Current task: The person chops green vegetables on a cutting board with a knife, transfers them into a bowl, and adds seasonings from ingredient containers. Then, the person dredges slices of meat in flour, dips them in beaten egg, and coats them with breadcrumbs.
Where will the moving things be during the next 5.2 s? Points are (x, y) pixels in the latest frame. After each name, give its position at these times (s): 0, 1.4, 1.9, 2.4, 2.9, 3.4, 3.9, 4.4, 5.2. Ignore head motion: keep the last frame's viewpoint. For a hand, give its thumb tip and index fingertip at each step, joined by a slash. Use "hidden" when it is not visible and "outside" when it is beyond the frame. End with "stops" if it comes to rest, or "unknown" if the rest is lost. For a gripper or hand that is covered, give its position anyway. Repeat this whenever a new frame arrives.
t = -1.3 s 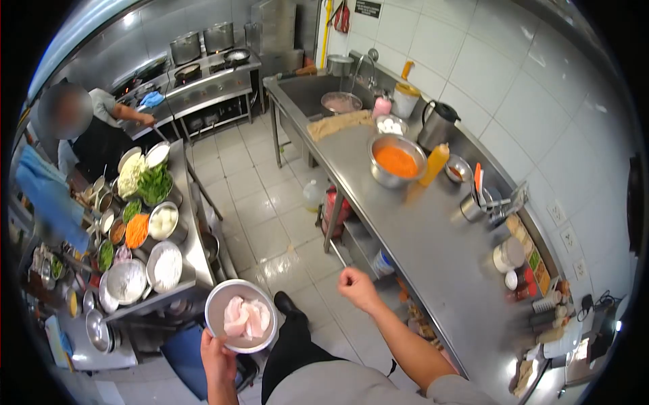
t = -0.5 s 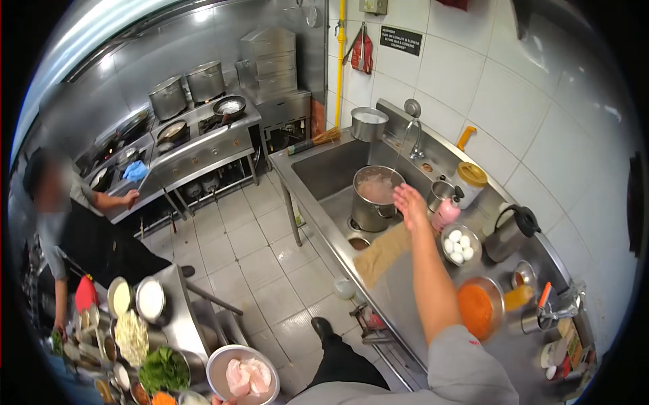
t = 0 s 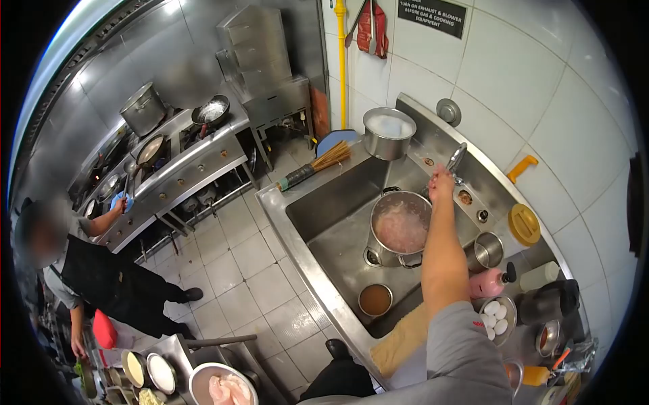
small steel mixing bowl: (223, 391) outside hidden hidden outside hidden hidden hidden outside
raw pink meat slices: (229, 391) outside hidden hidden outside hidden hidden hidden outside
right hand: (440, 164)/(439, 164) (301, 352)/(300, 348) outside unknown

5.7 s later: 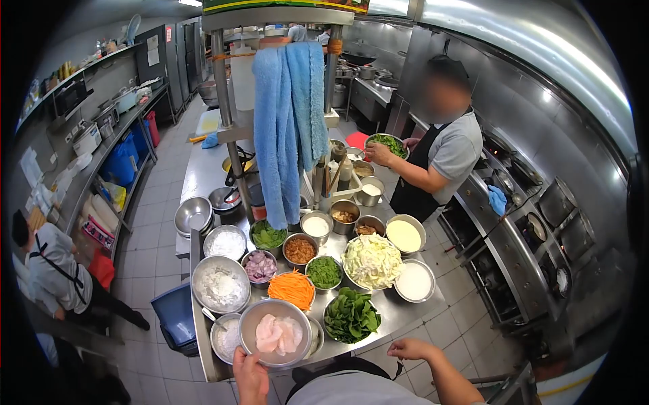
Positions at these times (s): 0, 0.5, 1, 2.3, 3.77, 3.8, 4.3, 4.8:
small steel mixing bowl: (275, 333) (273, 334) (311, 322) (325, 305) (276, 393) (274, 396) outside outside
raw pink meat slices: (279, 335) (276, 335) (315, 321) (327, 304) (274, 401) (272, 404) outside outside
left hand: (257, 353)/(251, 349) (260, 358)/(253, 353) (309, 348)/(292, 341) (330, 327)/(319, 329) outside outside outside outside
right hand: (388, 352)/(391, 352) (399, 299)/(398, 302) (395, 220)/(393, 220) (355, 173)/(355, 172) outside/(259, 392) outside/(256, 396) outside outside

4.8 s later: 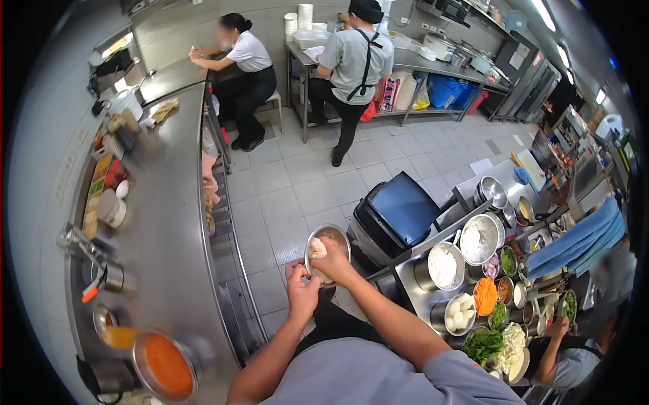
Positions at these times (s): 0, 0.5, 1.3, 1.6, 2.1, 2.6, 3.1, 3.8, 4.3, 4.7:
small steel mixing bowl: (328, 253) (312, 178) (357, 127) (381, 138) (408, 146) (421, 150) (422, 141) (430, 156) (443, 177) (421, 182)
raw pink meat slices: (319, 249) (308, 178) (354, 123) (380, 131) (408, 133) (421, 150) (422, 142) (430, 156) (442, 170) (420, 171)
flour-dusted steel bowl: (479, 239) (479, 239) (479, 239) (479, 239) (479, 239) (481, 242) (495, 273) (504, 255) stops
left hand: (313, 274)/(310, 271) (301, 190)/(298, 188) (345, 126)/(346, 125) (364, 135)/(370, 132) (396, 137)/(401, 138) (412, 138)/(417, 141) (414, 132)/(419, 135) (421, 144)/(427, 147) (433, 166)/(434, 165) (424, 171)/(422, 172)
right hand: (312, 257)/(318, 237) (315, 176)/(311, 168) (360, 123)/(364, 119) (372, 127)/(386, 129) (405, 138)/(410, 135) (474, 220)/(479, 227) (484, 251)/(489, 252) (498, 244)/(506, 241) (435, 163)/(448, 172) (417, 164)/(419, 173)

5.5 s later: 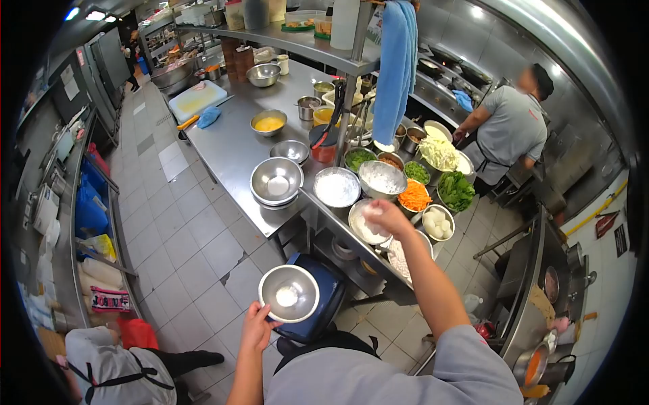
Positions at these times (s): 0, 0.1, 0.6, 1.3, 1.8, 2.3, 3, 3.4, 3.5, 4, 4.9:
small steel mixing bowl: (289, 294) (283, 297) (253, 309) (248, 311) (252, 314) (256, 312) (250, 312) (204, 280) (189, 271) (150, 250) (194, 166)
raw pink meat slices: (373, 217) (367, 224) (363, 224) (366, 223) (368, 221) (360, 224) (361, 224) (372, 224) (373, 224) (377, 222) (320, 154)
left hand: (268, 302)/(266, 305) (261, 307)/(260, 309) (234, 322)/(233, 325) (230, 324)/(228, 326) (234, 326)/(232, 330) (236, 326)/(235, 328) (229, 324)/(228, 326) (185, 288)/(185, 291) (171, 279)/(171, 282) (134, 258)/(133, 261) (178, 167)/(176, 168)
right hand: (368, 215)/(369, 208) (367, 220)/(368, 213) (363, 229)/(357, 213) (377, 232)/(371, 211) (369, 221)/(370, 206) (362, 232)/(363, 211) (367, 233)/(364, 215) (374, 216)/(380, 204) (377, 212)/(389, 204) (366, 226)/(374, 217) (321, 153)/(328, 144)

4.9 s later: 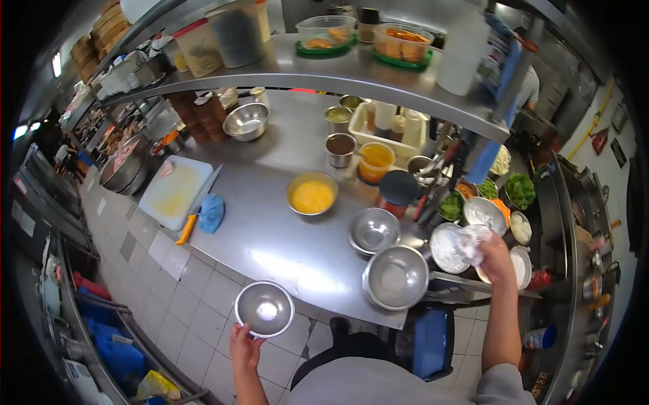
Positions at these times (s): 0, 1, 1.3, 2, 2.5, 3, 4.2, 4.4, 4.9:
small steel mixing bowl: (265, 309) (237, 254) (238, 245) (244, 247) (244, 247) (246, 248) (251, 241) (257, 244) (257, 250)
raw pink meat slices: (469, 243) (485, 256) (489, 259) (488, 264) (483, 262) (491, 263) (515, 260) (497, 246) (320, 195)
left hand: (245, 323)/(243, 325) (219, 263)/(221, 256) (223, 255)/(226, 254) (227, 257)/(230, 255) (227, 258)/(230, 256) (228, 257)/(230, 254) (234, 251)/(236, 249) (239, 254)/(238, 252) (241, 260)/(237, 263)
right hand: (475, 244)/(469, 226) (387, 230)/(389, 215) (497, 260)/(502, 247) (494, 259)/(497, 257) (482, 270)/(490, 263) (497, 256)/(504, 251) (516, 260)/(522, 252) (502, 240)/(502, 229) (320, 192)/(322, 184)

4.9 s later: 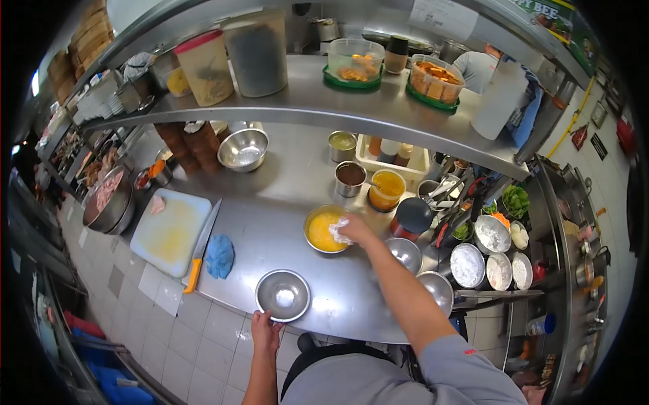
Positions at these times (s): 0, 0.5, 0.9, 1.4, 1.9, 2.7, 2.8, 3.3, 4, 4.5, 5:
small steel mixing bowl: (283, 296) (262, 291) (262, 283) (271, 291) (263, 290) (262, 282) (260, 283) (260, 274) (258, 255) stops
flour-dusted steel bowl: (492, 234) (492, 234) (492, 234) (492, 234) (492, 234) (495, 241) (501, 251) (507, 266) stops
left hand: (268, 308)/(265, 312) (249, 305)/(251, 302) (247, 297)/(249, 294) (255, 305)/(256, 302) (246, 304)/(248, 299) (245, 296)/(248, 293) (243, 297)/(246, 294) (248, 289)/(247, 291) (209, 256)/(205, 246) unknown
right hand: (341, 228)/(340, 219) (400, 246)/(394, 231) (504, 271)/(504, 267) (493, 276)/(496, 273) (493, 275)/(495, 271) (509, 250)/(513, 246) (515, 258)/(518, 254) (501, 259)/(501, 244) (329, 231)/(328, 221) (344, 256)/(341, 248) (359, 260)/(354, 252)

